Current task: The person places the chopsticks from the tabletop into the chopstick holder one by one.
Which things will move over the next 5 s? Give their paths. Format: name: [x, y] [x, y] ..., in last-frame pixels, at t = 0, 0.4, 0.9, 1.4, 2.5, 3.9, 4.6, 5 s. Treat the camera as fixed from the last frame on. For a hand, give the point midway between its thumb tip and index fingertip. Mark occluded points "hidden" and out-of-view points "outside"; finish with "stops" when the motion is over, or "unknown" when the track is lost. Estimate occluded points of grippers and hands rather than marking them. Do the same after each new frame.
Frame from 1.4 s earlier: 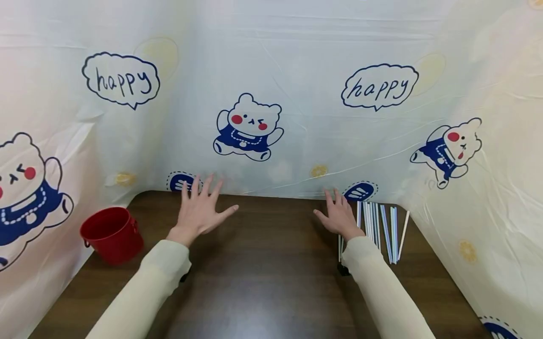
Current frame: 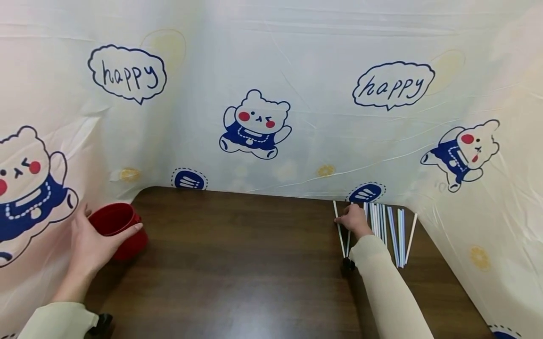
red chopstick holder: [119, 233] [117, 232] [123, 231] [143, 229] [207, 221] [270, 221] [278, 222] [280, 224]
pale green chopstick: [339, 230] [335, 233] [333, 233] [333, 233] [329, 211] [313, 175] [297, 182] [293, 190]
left hand: [101, 211] [100, 218] [109, 219] [132, 217] [198, 211] [265, 213] [273, 213] [275, 214]
right hand: [332, 219] [328, 222] [329, 221] [330, 221] [327, 198] [311, 161] [293, 170] [287, 181]

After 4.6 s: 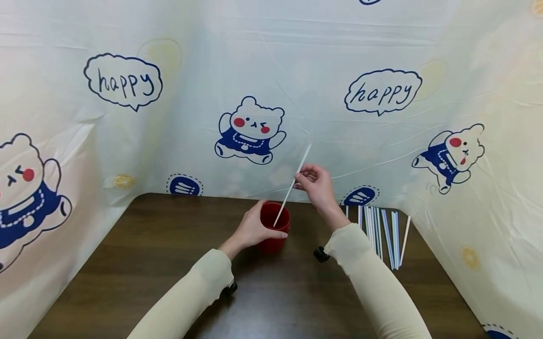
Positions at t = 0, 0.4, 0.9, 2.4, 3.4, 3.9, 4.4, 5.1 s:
pale green chopstick: [292, 186] [288, 194] [288, 199] [282, 201] stops
light blue chopstick: [347, 234] [347, 234] [347, 234] [347, 234] [347, 234] [345, 235] [341, 233] [329, 232]
right hand: [288, 174] [282, 185] [281, 192] [310, 193] [331, 217] [338, 223] [333, 224] [324, 222]

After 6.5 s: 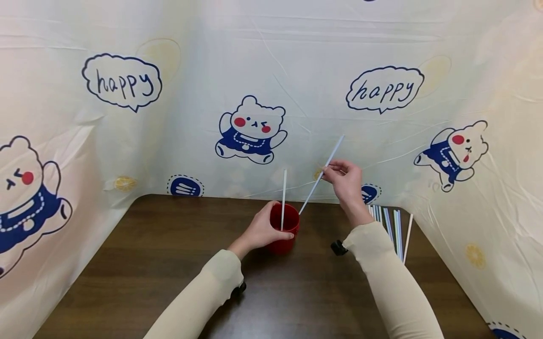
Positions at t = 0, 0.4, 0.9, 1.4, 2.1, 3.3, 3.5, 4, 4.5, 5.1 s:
light blue chopstick: [322, 175] [307, 184] [297, 195] [290, 200] [287, 201] stops
right hand: [318, 167] [301, 176] [290, 193] [282, 201] [281, 202] [334, 201] [341, 204] [352, 218] [354, 220] [346, 226]

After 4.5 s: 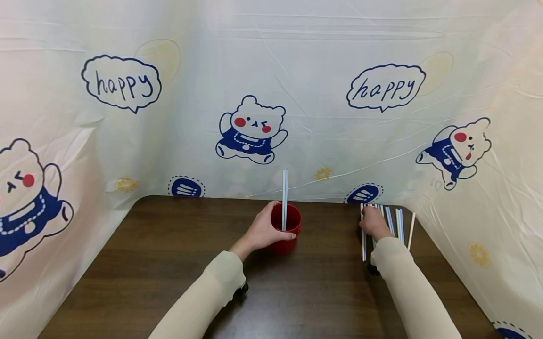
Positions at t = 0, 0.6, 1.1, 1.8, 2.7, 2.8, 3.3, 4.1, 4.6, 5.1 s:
pale pink chopstick: [363, 233] [355, 234] [344, 232] [331, 231] [325, 217] [324, 213] [322, 186] [306, 187] [299, 194] [294, 196]
right hand: [355, 220] [348, 226] [339, 224] [325, 222] [318, 208] [318, 203] [317, 177] [299, 179] [291, 190] [286, 195]

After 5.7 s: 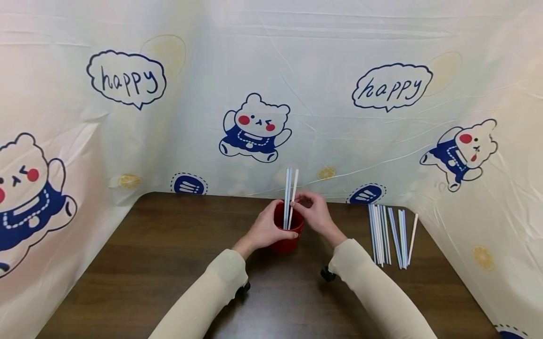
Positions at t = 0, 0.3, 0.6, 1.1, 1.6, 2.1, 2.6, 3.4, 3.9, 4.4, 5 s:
right hand: [285, 201] [285, 202] [287, 200] [304, 194] [331, 205] [350, 217] [363, 223] [364, 227] [363, 225] [365, 227] [359, 224]

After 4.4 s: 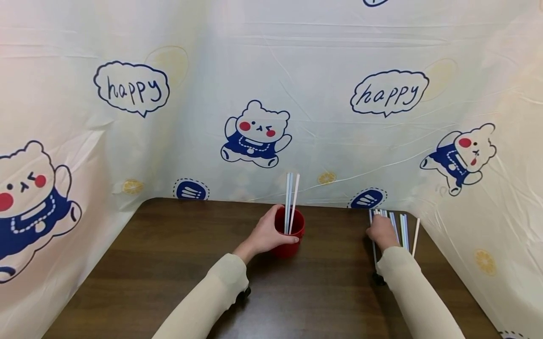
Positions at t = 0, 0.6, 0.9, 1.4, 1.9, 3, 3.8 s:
lavender chopstick: [373, 238] [365, 236] [359, 234] [351, 235] [349, 236] [347, 239] [336, 217]
right hand: [366, 232] [361, 229] [355, 230] [347, 228] [344, 228] [340, 225] [331, 207]

